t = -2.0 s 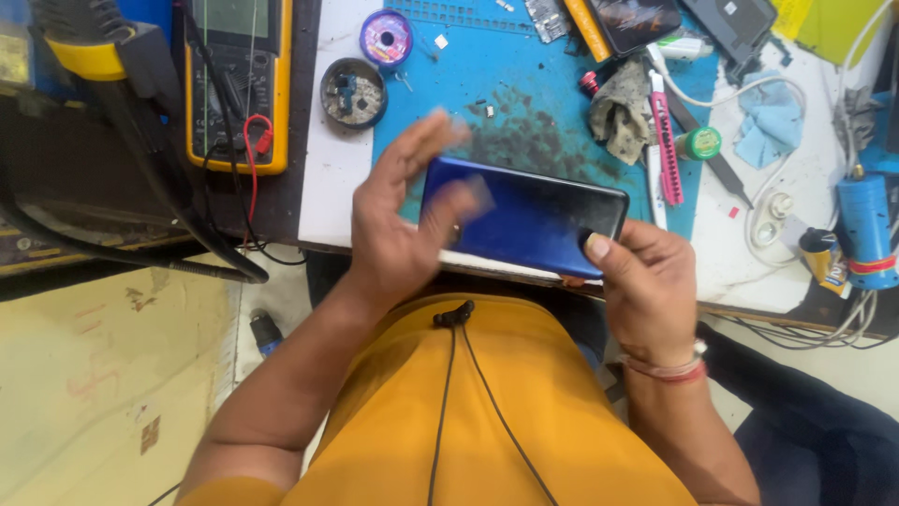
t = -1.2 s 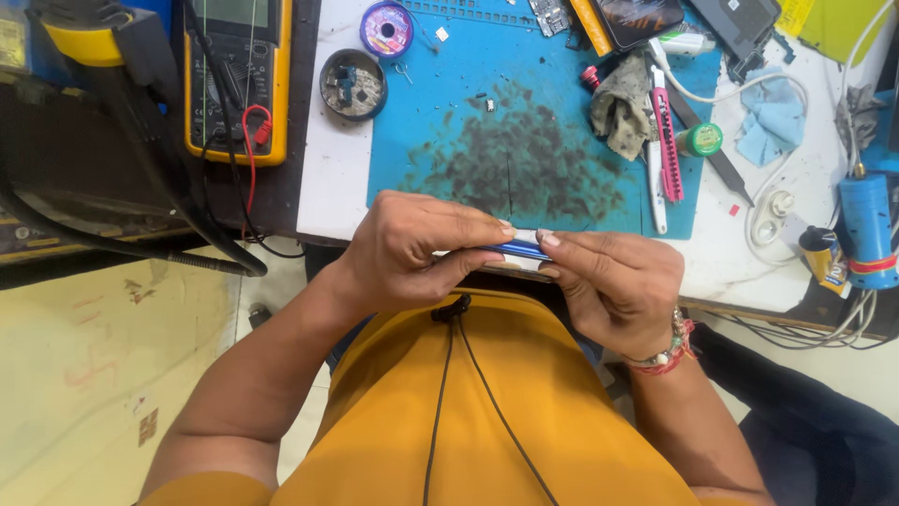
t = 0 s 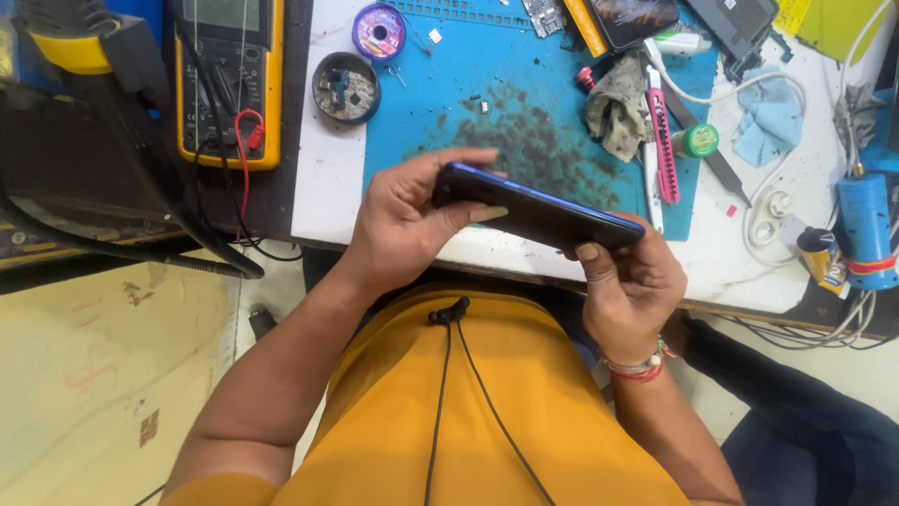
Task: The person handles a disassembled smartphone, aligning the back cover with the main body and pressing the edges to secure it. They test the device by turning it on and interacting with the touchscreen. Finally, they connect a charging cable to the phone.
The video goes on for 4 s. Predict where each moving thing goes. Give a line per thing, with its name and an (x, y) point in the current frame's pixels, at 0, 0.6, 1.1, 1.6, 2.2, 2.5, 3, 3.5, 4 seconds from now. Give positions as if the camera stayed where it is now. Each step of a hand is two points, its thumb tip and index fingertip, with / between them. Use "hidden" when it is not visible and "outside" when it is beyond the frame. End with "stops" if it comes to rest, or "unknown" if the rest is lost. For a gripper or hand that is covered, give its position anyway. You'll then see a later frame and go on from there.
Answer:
smartphone body: (537, 215) (533, 224) (481, 220) (470, 213) (471, 219) (469, 220) (475, 218) (485, 255) (488, 259)
blue phone back cover: (541, 197) (529, 171) hidden hidden hidden hidden hidden (520, 258) (523, 262)
left hand: (481, 212)/(491, 165) (500, 206)/(505, 158) (390, 144)/(517, 193) (381, 147)/(509, 182) (381, 157)/(510, 197) (380, 157)/(509, 196) (404, 165)/(500, 167) (498, 214)/(511, 213) (501, 221)/(507, 216)
right hand: (582, 244)/(596, 220) (541, 259)/(543, 230) (503, 302)/(518, 223) (499, 303)/(500, 240) (493, 309)/(494, 246) (492, 306)/(497, 238) (505, 287)/(495, 248) (538, 247)/(527, 240) (541, 254)/(532, 248)

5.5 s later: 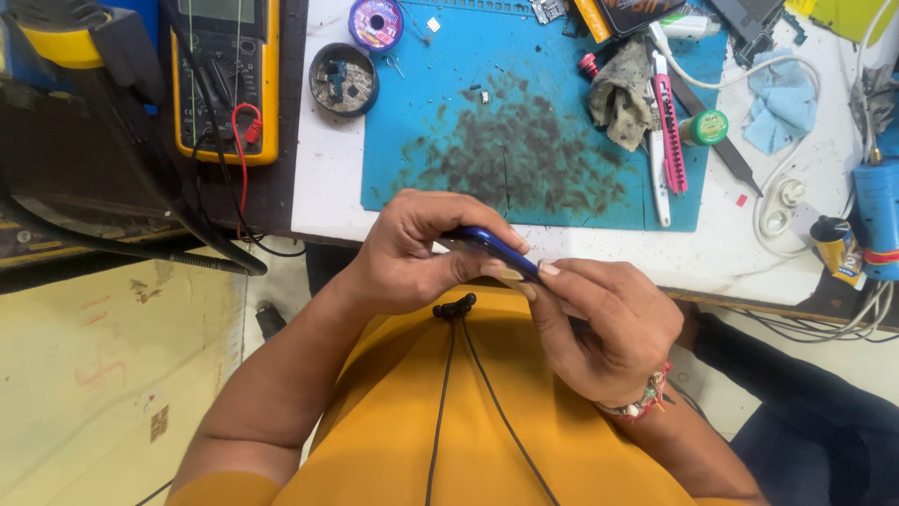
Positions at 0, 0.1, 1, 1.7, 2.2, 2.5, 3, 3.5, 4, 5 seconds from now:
smartphone body: (506, 263) (507, 262) (504, 274) (510, 270) (506, 285) (515, 305) (517, 306) (509, 297) (518, 261) (514, 181)
blue phone back cover: (511, 256) (513, 257) (514, 262) (529, 262) (527, 289) (540, 309) (542, 313) (535, 304) hidden hidden
left hand: (497, 269)/(509, 243) (497, 269)/(510, 245) (494, 267)/(504, 248) (484, 236)/(482, 204) (520, 254)/(530, 218) (528, 319)/(543, 242) (540, 339)/(547, 247) (515, 305)/(529, 234) (542, 268)/(530, 209) (549, 215)/(506, 123)
right hand: (533, 278)/(550, 266) (533, 283)/(551, 269) (524, 286)/(544, 283) (534, 288)/(547, 265) (543, 267)/(589, 235) (560, 268)/(600, 246) (570, 266)/(591, 260) (557, 310)/(544, 303) (533, 344)/(515, 339) (594, 182)/(604, 137)

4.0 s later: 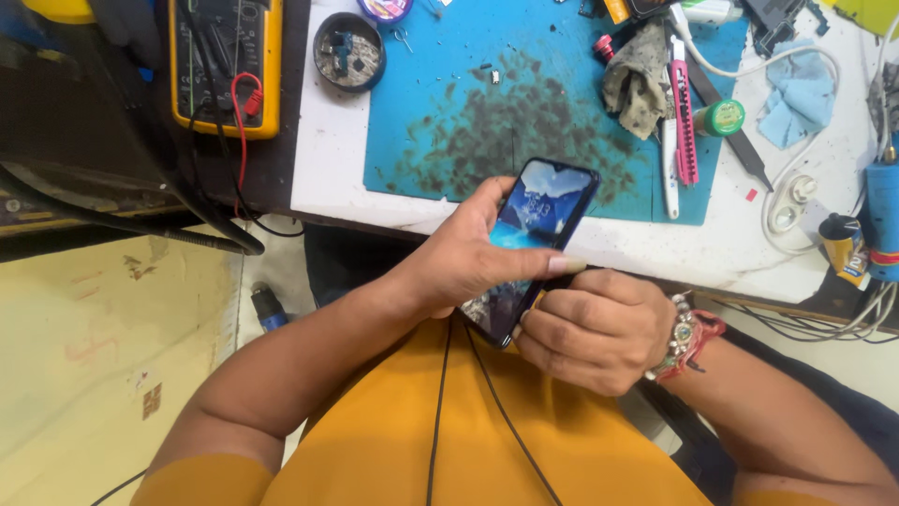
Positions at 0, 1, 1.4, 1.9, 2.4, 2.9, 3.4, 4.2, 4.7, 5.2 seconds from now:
smartphone body: (527, 246) (527, 161) (532, 171) (533, 173) (538, 175) (548, 159) (546, 168) (548, 171) (514, 84) (506, 92)
left hand: (552, 254)/(540, 192) (562, 198)/(520, 98) (564, 211)/(527, 115) (569, 212)/(527, 118) (567, 218)/(527, 120) (558, 211)/(553, 88) (538, 210)/(586, 103) (525, 202)/(587, 102) (553, 81)/(545, 44) (543, 88)/(524, 39)
right hand: (539, 332)/(521, 326) (612, 164)/(625, 116) (606, 148)/(615, 108) (597, 150)/(612, 107) (601, 149)/(616, 106) (633, 149)/(622, 123) (617, 160)/(617, 121) (609, 129)/(597, 134) (525, 209)/(566, 140) (524, 203)/(566, 143)

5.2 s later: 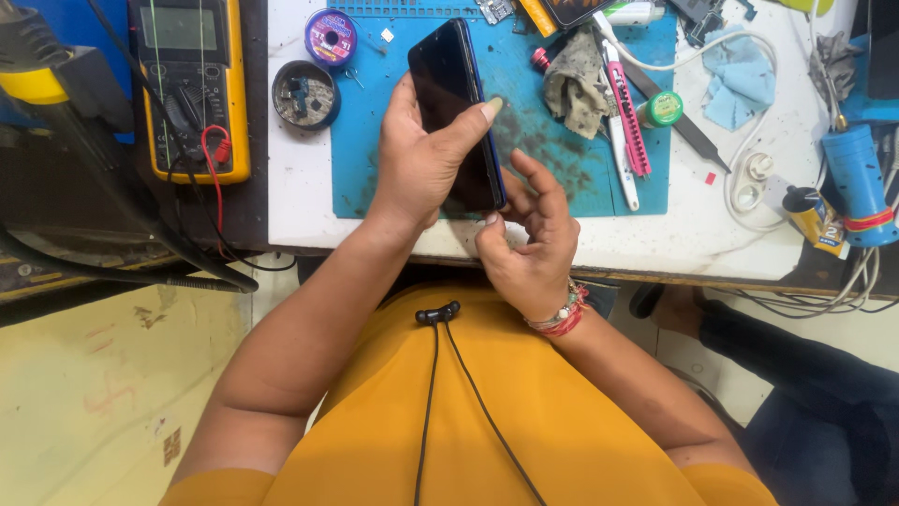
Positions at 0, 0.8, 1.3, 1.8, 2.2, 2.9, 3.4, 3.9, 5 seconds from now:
smartphone body: (457, 115) (462, 113) (457, 112) (461, 132) (517, 186) (494, 156) (462, 151) (459, 156) (509, 170)
left hand: (488, 108)/(466, 66) (482, 106)/(459, 75) (474, 92)/(453, 70) (501, 135)/(462, 51) (489, 187)/(557, 99) (450, 200)/(453, 167) (493, 175)/(464, 117) (495, 183)/(456, 109) (533, 229)/(471, 103)
right hand: (492, 216)/(520, 154) (489, 212)/(507, 154) (493, 206)/(512, 146) (539, 172)/(536, 129) (557, 170)/(549, 132) (543, 216)/(564, 175) (526, 234)/(533, 189) (513, 239)/(518, 178) (559, 136)/(568, 96)

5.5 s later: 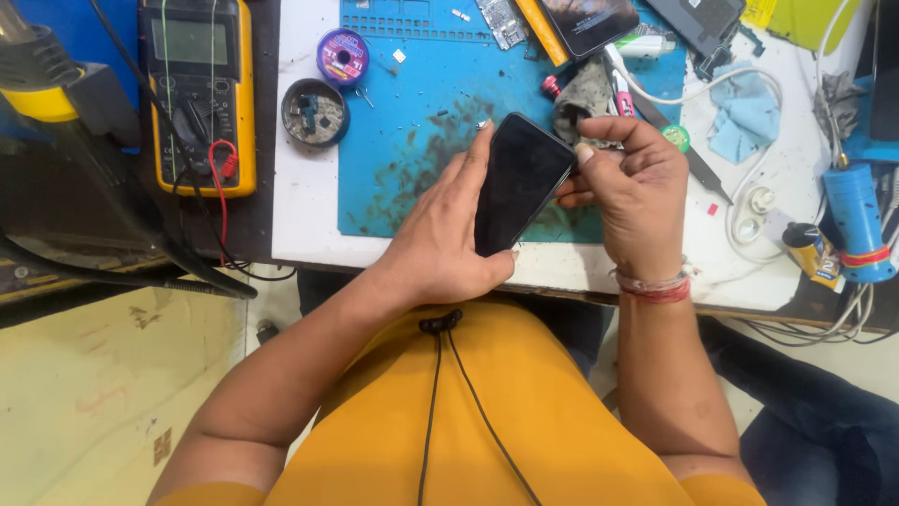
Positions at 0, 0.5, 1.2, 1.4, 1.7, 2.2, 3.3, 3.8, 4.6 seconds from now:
smartphone body: (517, 190) (514, 185) (513, 173) (517, 166) (515, 167) (512, 170) (526, 175) (512, 177) (462, 143)
blue phone back cover: hidden hidden hidden hidden hidden hidden hidden (539, 180) (496, 143)
left hand: (505, 256)/(478, 118) (486, 255)/(495, 111) (499, 237)/(492, 100) (508, 238)/(500, 99) (502, 238)/(508, 115) (494, 236)/(512, 123) (493, 234)/(536, 120) (503, 207)/(494, 137) (508, 193)/(459, 96)
right hand: (585, 147)/(583, 130) (570, 149)/(577, 126) (578, 95)/(555, 97) (601, 117)/(546, 87) (577, 151)/(538, 80) (568, 156)/(538, 84) (472, 237)/(485, 149) (504, 155)/(530, 137) (514, 238)/(533, 168)

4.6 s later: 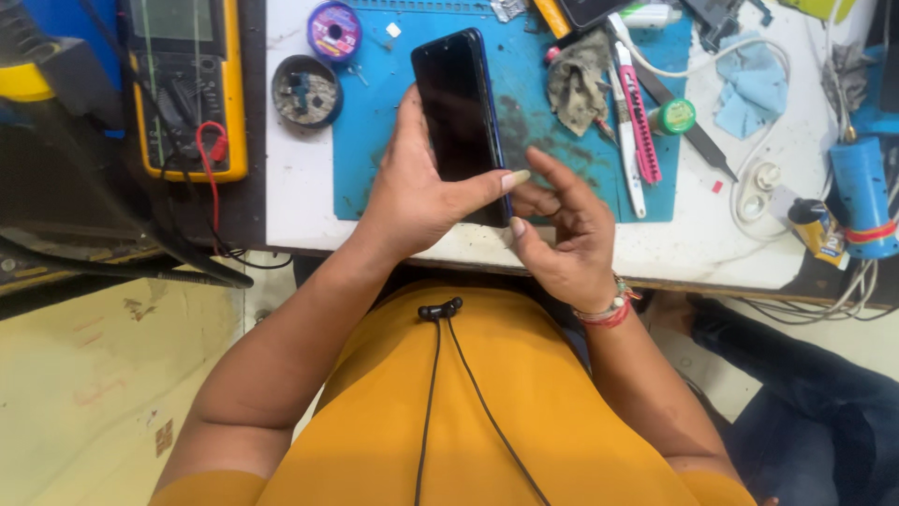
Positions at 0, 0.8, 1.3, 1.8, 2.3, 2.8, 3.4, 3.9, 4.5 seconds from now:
smartphone body: (461, 126) (473, 132) (475, 126) (488, 136) (500, 130) (505, 126) (501, 126) (494, 140) (470, 117)
blue phone back cover: (496, 126) (510, 133) (513, 130) (523, 134) (549, 94) (556, 94) (533, 134) (529, 146) (509, 119)
left hand: (508, 177)/(457, 78) (511, 185)/(441, 74) (504, 181)/(459, 73) (502, 198)/(467, 70) (502, 202)/(467, 71) (498, 199)/(464, 60) (492, 193)/(478, 55) (500, 201)/(482, 69) (497, 164)/(494, 78)
right hand: (514, 225)/(533, 152) (510, 227)/(532, 164) (509, 222)/(528, 165) (552, 124)/(576, 66) (549, 104)/(583, 51) (557, 99)/(572, 55) (566, 94)/(556, 66) (553, 104)/(555, 62) (525, 118)/(532, 68)

